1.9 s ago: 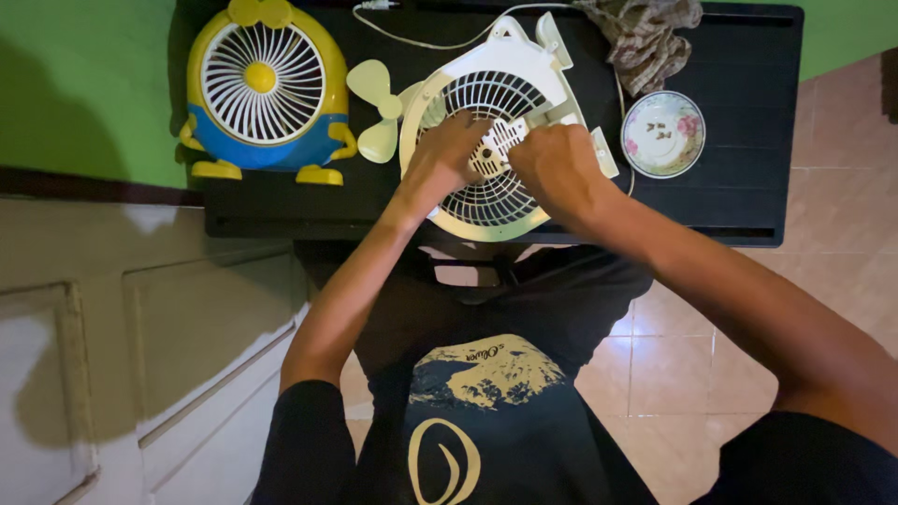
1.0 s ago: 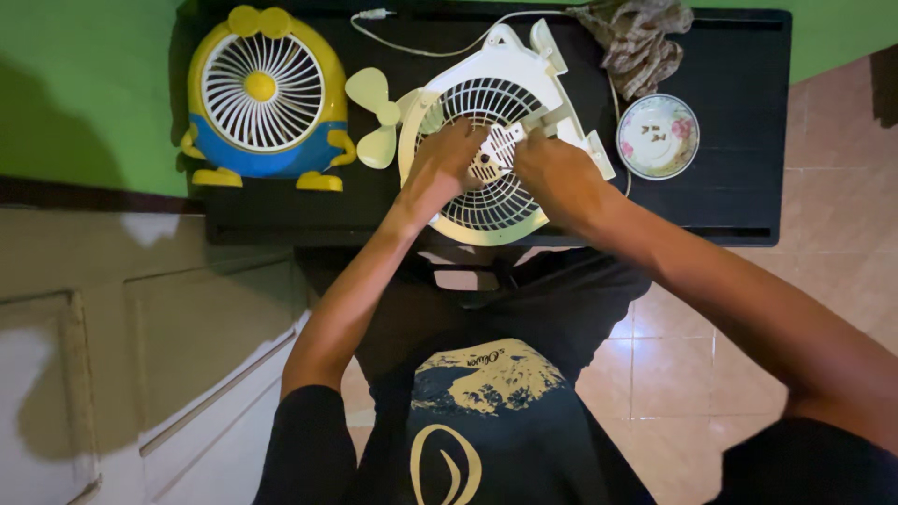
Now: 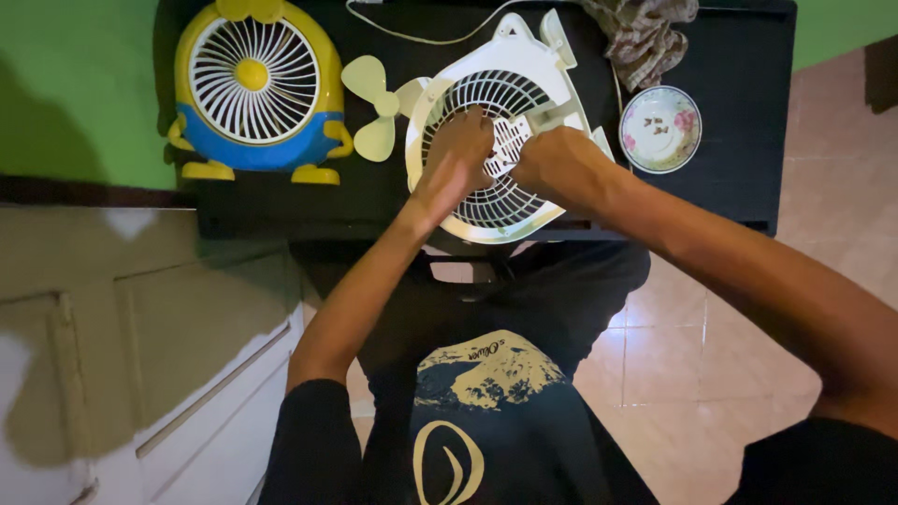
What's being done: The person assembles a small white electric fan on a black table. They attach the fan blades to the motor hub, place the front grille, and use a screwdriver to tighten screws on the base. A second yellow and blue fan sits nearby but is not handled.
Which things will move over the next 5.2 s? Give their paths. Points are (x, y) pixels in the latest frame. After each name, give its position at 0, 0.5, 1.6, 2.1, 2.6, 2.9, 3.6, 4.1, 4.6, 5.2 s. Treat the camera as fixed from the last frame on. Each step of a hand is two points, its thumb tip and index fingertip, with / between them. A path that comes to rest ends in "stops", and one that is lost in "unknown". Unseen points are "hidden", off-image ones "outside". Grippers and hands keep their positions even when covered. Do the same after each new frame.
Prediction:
left hand: (487, 182)/(488, 148) (513, 161)/(515, 141) (473, 183)/(468, 144) (488, 181)/(492, 126) (489, 187)/(491, 128) (491, 184)/(488, 125) (494, 183)/(478, 127) (492, 181)/(476, 126) (470, 110)/(435, 59) (461, 97)/(438, 96)
right hand: (539, 178)/(539, 178) (524, 171)/(526, 162) (526, 192)/(523, 190) (527, 165)/(527, 159) (523, 171)/(523, 169) (522, 197)/(518, 181) (526, 186)/(532, 182) (530, 191)/(532, 189) (534, 197)/(540, 192) (546, 215)/(541, 200)

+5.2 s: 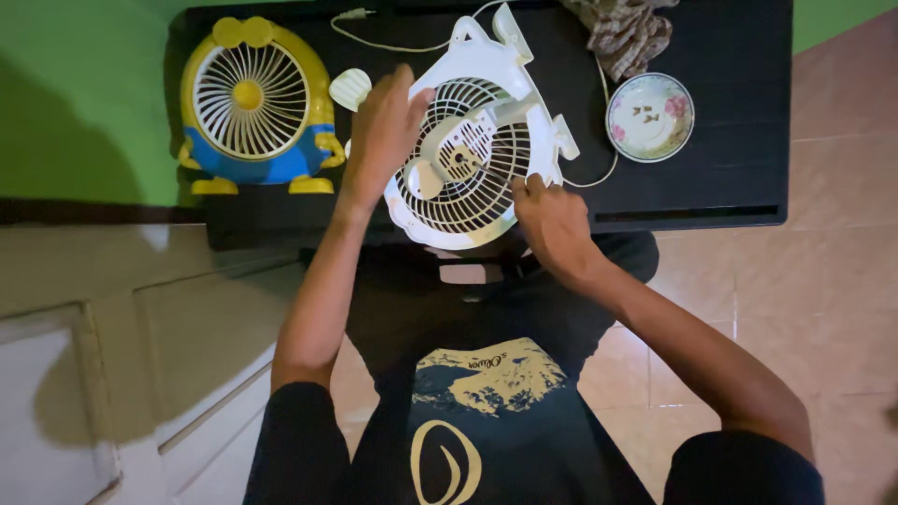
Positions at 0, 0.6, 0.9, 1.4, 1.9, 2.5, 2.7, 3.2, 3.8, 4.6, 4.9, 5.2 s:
white fan body: (466, 147) (469, 147) (470, 143) (478, 137) (477, 141) (480, 142) (482, 143) (476, 139) (481, 146) stops
thin screwdriver: hidden hidden hidden (517, 170) (508, 169) (515, 170) (513, 172) (512, 168) (527, 179) (494, 152) (494, 163) (495, 156)
left hand: (433, 89)/(411, 90) (427, 95)/(411, 99) (431, 94)/(415, 97) (437, 91)/(421, 98) (440, 100)/(423, 108) (435, 103)/(419, 113) (440, 106)/(425, 112) (432, 103)/(419, 109) (429, 107)/(413, 118) (433, 106)/(420, 112) (433, 106)/(415, 119) (442, 109)/(426, 119)
right hand: (530, 204)/(524, 189) (533, 208)/(525, 192) (522, 195)/(524, 192) (516, 174)/(515, 173) (527, 185)/(516, 161) (542, 190)/(528, 162) (532, 193)/(522, 169) (536, 187)/(524, 159) (533, 191)/(519, 179) (522, 170)/(510, 147) (528, 187)/(499, 153) (516, 175)/(509, 154)

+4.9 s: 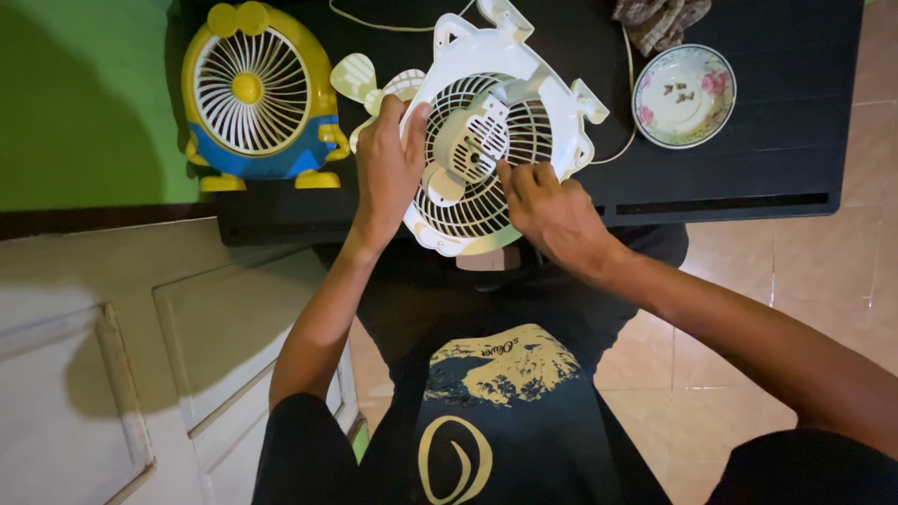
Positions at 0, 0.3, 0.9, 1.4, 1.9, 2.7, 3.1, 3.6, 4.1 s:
thin screwdriver: (497, 164) (498, 155) (500, 158) (498, 165) (576, 86) (570, 107) (566, 132) (562, 141) (496, 117)
left hand: (427, 105)/(411, 118) (438, 109)/(422, 118) (435, 115)/(423, 125) (438, 129)/(426, 126) (426, 96)/(397, 62) (430, 182)/(424, 158) (444, 187)/(448, 158) (467, 188)/(446, 148) (460, 171)/(442, 135)
right hand: (533, 190)/(501, 154) (521, 176)/(514, 153) (527, 181)/(517, 159) (504, 171)/(502, 177) (541, 145)/(591, 121) (537, 156)/(581, 144) (533, 166)/(577, 154) (555, 158)/(573, 147) (533, 128)/(508, 109)

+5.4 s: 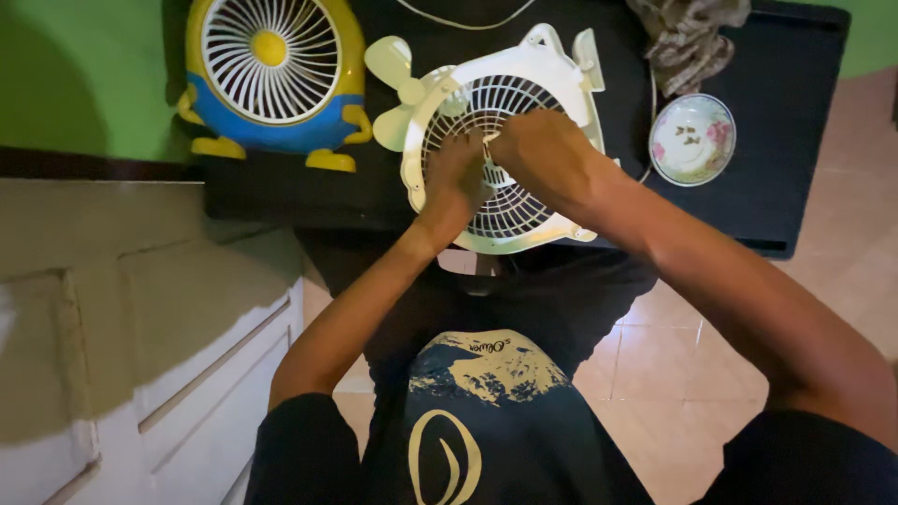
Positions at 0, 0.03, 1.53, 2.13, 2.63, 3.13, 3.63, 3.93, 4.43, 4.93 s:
thin screwdriver: (494, 136) (495, 137) (515, 126) (533, 177) (508, 192) (532, 182) (521, 187) (535, 182) (524, 183) (644, 133)
left hand: (486, 184)/(483, 142) (487, 184)/(483, 142) (503, 190)/(500, 138) (505, 188)/(500, 129) stops
right hand: (522, 153)/(516, 157) (524, 154)/(517, 158) (557, 149)/(554, 139) (571, 189)/(559, 183) (532, 203)/(531, 205) (540, 202)/(550, 177) (539, 207)/(539, 207) (553, 195)/(553, 197) (543, 203)/(547, 197) (633, 157)/(637, 163)

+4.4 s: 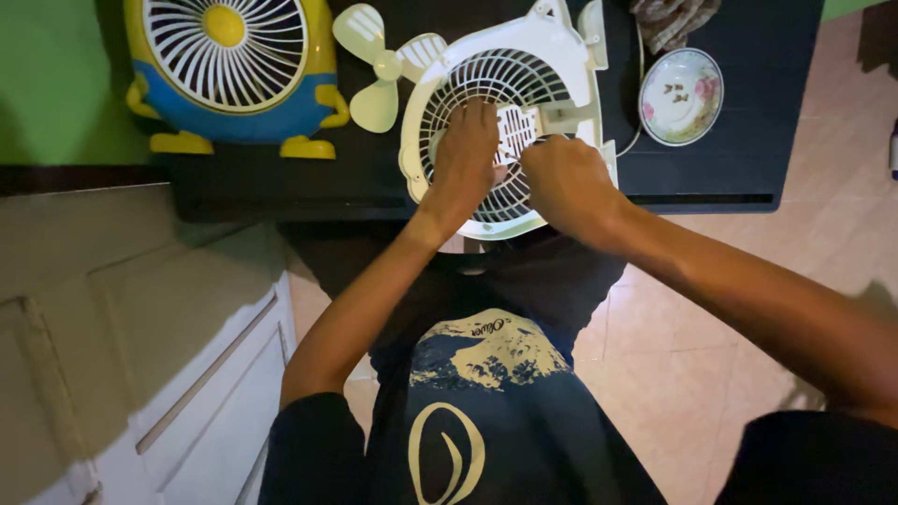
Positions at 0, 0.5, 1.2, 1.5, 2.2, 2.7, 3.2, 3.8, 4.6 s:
thin screwdriver: (521, 164) (642, 105) (608, 159) (608, 165) (617, 150) (652, 152) (558, 78) (537, 104) (515, 109)
left hand: (501, 169)/(495, 113) (499, 168)/(498, 109) (500, 157)/(533, 106) (510, 162)/(534, 107) (491, 165)/(515, 101) (499, 178)/(509, 110) (517, 143)/(524, 99) (492, 171)/(502, 121) (510, 125)/(512, 122)
right hand: (542, 184)/(545, 177) (632, 131)/(635, 137) (573, 174)/(581, 173) (572, 177)/(580, 179) (604, 178)/(600, 165) (669, 168)/(678, 146) (583, 65)/(578, 59) (613, 48)/(570, 90) (526, 127)/(511, 115)

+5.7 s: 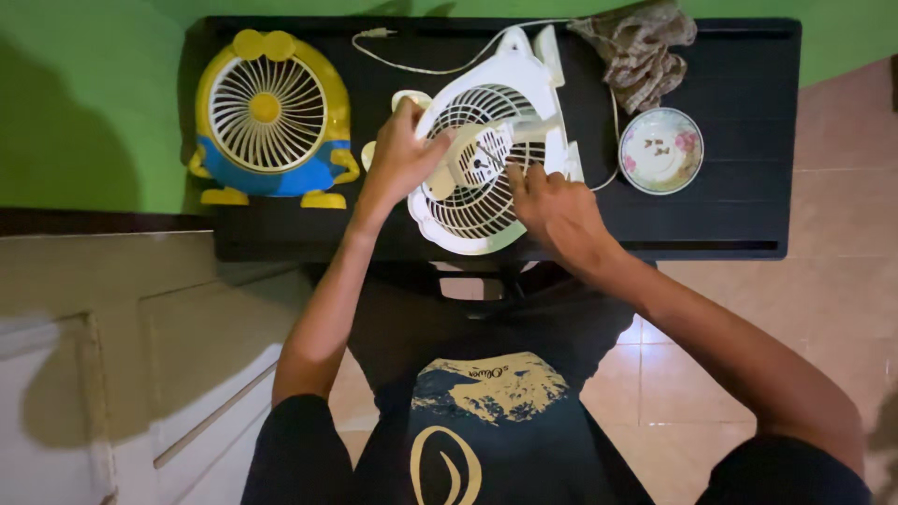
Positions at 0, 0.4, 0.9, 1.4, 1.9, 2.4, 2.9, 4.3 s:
white fan body: (484, 157) (479, 173) (483, 181) (488, 178) (492, 171) (491, 171) (490, 168) (483, 162)
thin screwdriver: (502, 164) (494, 184) (499, 187) (494, 191) (504, 185) (496, 181) (505, 181) (481, 154)
left hand: (449, 131)/(430, 118) (440, 185)/(424, 157) (431, 179)/(430, 149) (433, 200)/(434, 157) (452, 206)/(438, 166) (451, 202)/(435, 168) (447, 202)/(431, 165) (437, 195)/(421, 164)
right hand: (533, 194)/(516, 161) (527, 206)/(507, 178) (533, 209)/(511, 184) (531, 219)/(513, 193) (518, 187)/(515, 199) (531, 210)/(515, 183) (510, 201)/(504, 182) (471, 220)/(499, 186)

